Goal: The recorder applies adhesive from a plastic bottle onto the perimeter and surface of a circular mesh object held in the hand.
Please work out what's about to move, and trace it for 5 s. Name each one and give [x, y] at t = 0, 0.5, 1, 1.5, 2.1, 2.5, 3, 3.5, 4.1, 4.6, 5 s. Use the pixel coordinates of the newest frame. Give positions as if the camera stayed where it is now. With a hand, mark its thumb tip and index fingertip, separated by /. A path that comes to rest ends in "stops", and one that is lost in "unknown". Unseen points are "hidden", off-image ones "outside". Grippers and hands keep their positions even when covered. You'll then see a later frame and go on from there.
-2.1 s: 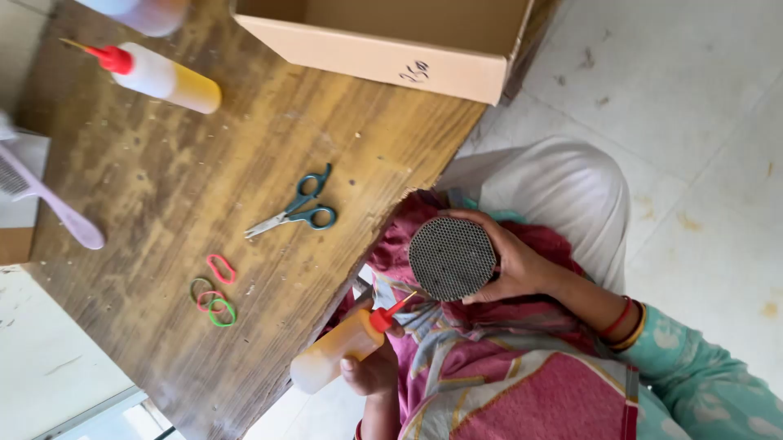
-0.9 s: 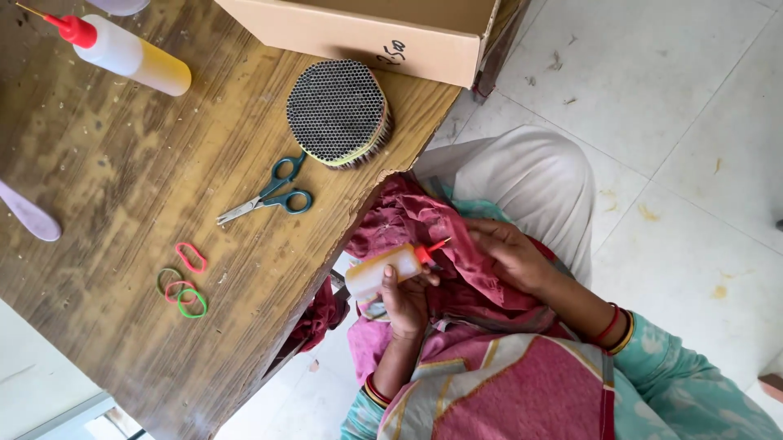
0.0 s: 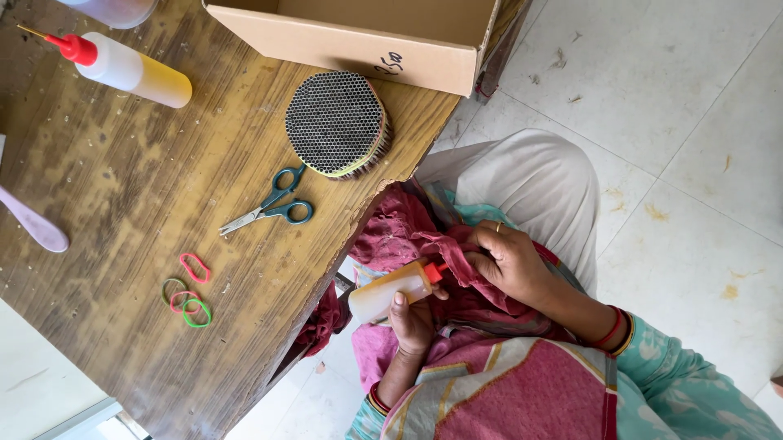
round black mesh bundle of tubes: [336, 123] [336, 123] [336, 123] [381, 157] [474, 244] [468, 230] stops
glue squeeze bottle with red nozzle: [394, 291] [393, 293] [380, 291] [376, 329] [382, 306] [391, 259] [401, 297] [441, 282] [445, 280] stops
maroon cloth rag: [418, 241] [415, 240] [418, 240] [406, 220] stops
left hand: [398, 296]/[420, 265] [392, 296]/[422, 272] [370, 296]/[405, 271] [368, 339]/[399, 300] [387, 315]/[405, 270] [394, 264]/[409, 238] [424, 295]/[417, 284] [468, 269]/[448, 254] [473, 270]/[452, 254] stops
right hand: [465, 255]/[469, 244] [471, 264]/[481, 257] [483, 250]/[468, 237] [387, 218]/[423, 102] [474, 285]/[494, 201] [473, 268]/[483, 185] [466, 271]/[479, 206] stops

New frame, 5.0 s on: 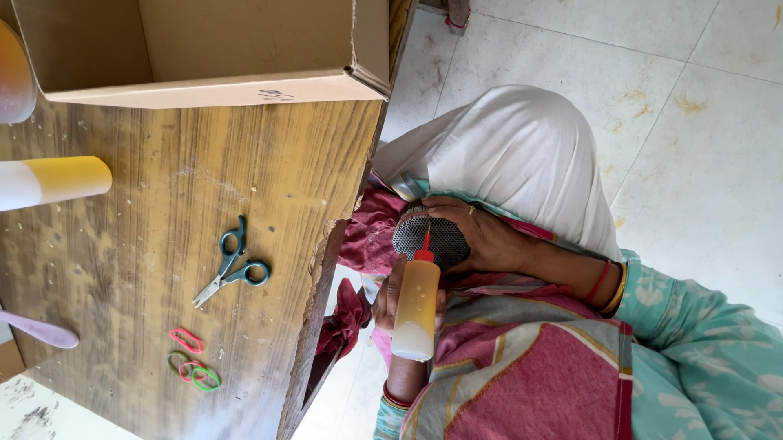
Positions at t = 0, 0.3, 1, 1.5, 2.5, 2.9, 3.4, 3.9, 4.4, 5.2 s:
glue squeeze bottle with red nozzle: [417, 306] [420, 306] [420, 311] [423, 311] [425, 311] [427, 313] [428, 315] [430, 318] stops
left hand: [441, 287]/[419, 270] [444, 287]/[422, 269] [448, 295]/[424, 271] [449, 291]/[427, 272] [451, 296]/[429, 274] [453, 296]/[430, 274] [453, 298]/[430, 279] [456, 302]/[432, 281] [458, 305]/[434, 282] [459, 308]/[424, 279]

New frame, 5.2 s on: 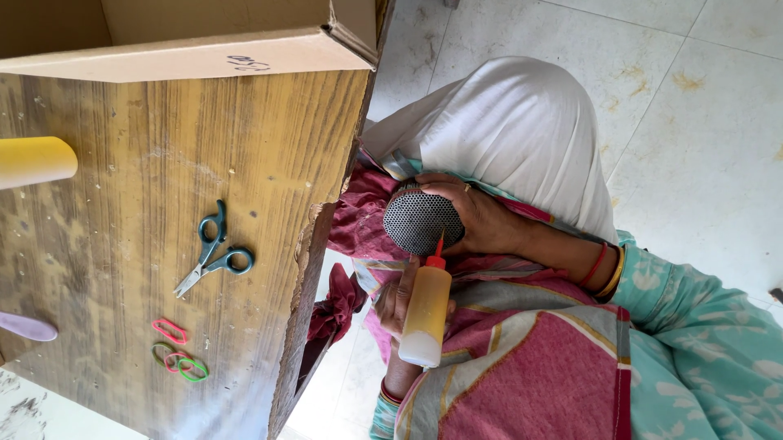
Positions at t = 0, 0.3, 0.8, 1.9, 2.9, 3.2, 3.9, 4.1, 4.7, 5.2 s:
glue squeeze bottle with red nozzle: [426, 312] [429, 312] [428, 315] [432, 318] [434, 317] [404, 303] [403, 286] [402, 288] [405, 289] [408, 293]
left hand: [454, 298]/[418, 268] [455, 296]/[415, 266] [454, 300]/[414, 269] [460, 302]/[418, 273] [465, 302]/[425, 273] [435, 288]/[393, 255] [430, 270]/[396, 246] [430, 271]/[401, 247] [431, 271]/[407, 250] [432, 274]/[410, 253]

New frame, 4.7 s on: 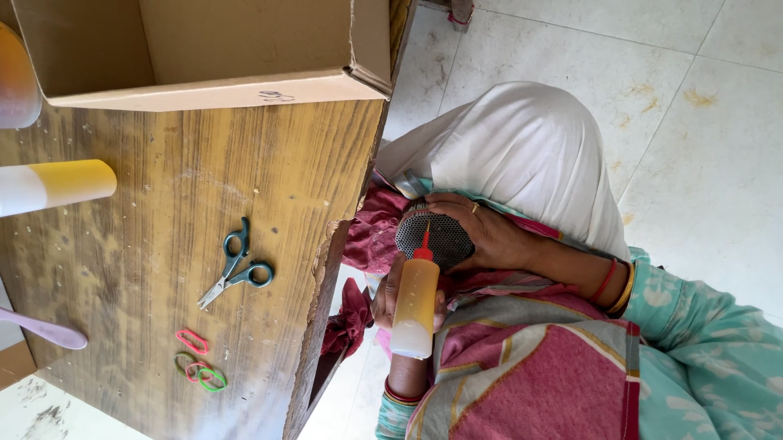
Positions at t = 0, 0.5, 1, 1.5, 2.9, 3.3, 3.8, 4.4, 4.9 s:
glue squeeze bottle with red nozzle: [416, 303] [418, 306] [421, 309] [420, 306] [423, 310] [425, 311] [426, 315] stops
left hand: [441, 285]/[418, 265] [443, 288]/[421, 268] [447, 295]/[423, 271] [444, 294]/[423, 271] [449, 296]/[430, 273] [450, 296]/[429, 274] [450, 300]/[430, 276] stops

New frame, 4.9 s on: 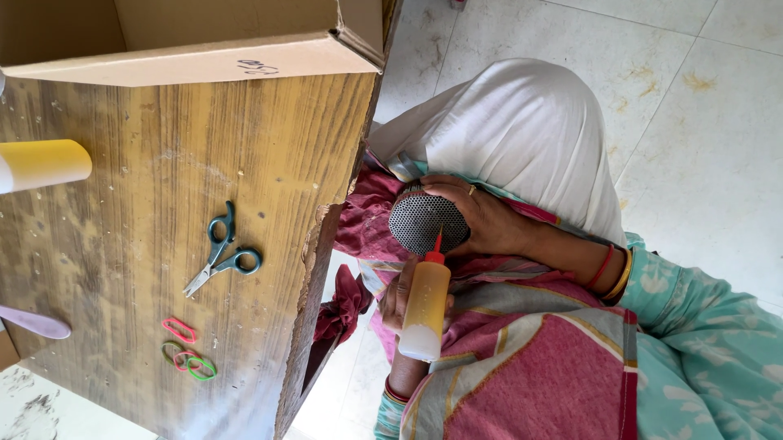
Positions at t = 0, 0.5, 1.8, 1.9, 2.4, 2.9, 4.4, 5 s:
glue squeeze bottle with red nozzle: [426, 307] [425, 308] [429, 315] [427, 316] [431, 312] [431, 315] [436, 317] [437, 322]
left hand: [452, 291]/[426, 267] [454, 296]/[424, 269] [455, 302]/[432, 278] [454, 302]/[431, 277] [456, 297]/[425, 272] [458, 300]/[420, 269] [463, 303]/[421, 273] [463, 306]/[426, 279]

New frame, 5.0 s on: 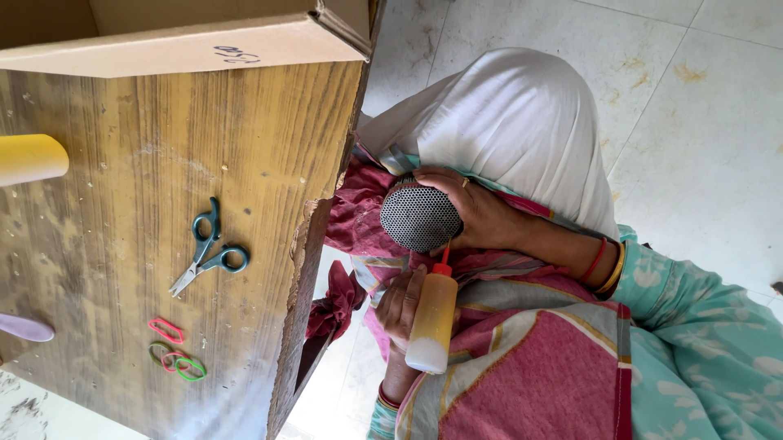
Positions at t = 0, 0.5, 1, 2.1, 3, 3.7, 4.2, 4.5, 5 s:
glue squeeze bottle with red nozzle: [433, 319] [391, 295] [397, 284] [399, 287] [404, 292] [406, 289] [408, 291] stops
left hand: [459, 303]/[422, 276] [429, 290]/[392, 259] [423, 268]/[386, 242] [426, 268]/[394, 242] [433, 277]/[405, 248] [434, 277]/[408, 252] [433, 274]/[409, 252] [435, 277]/[412, 253] [437, 283]/[414, 256]

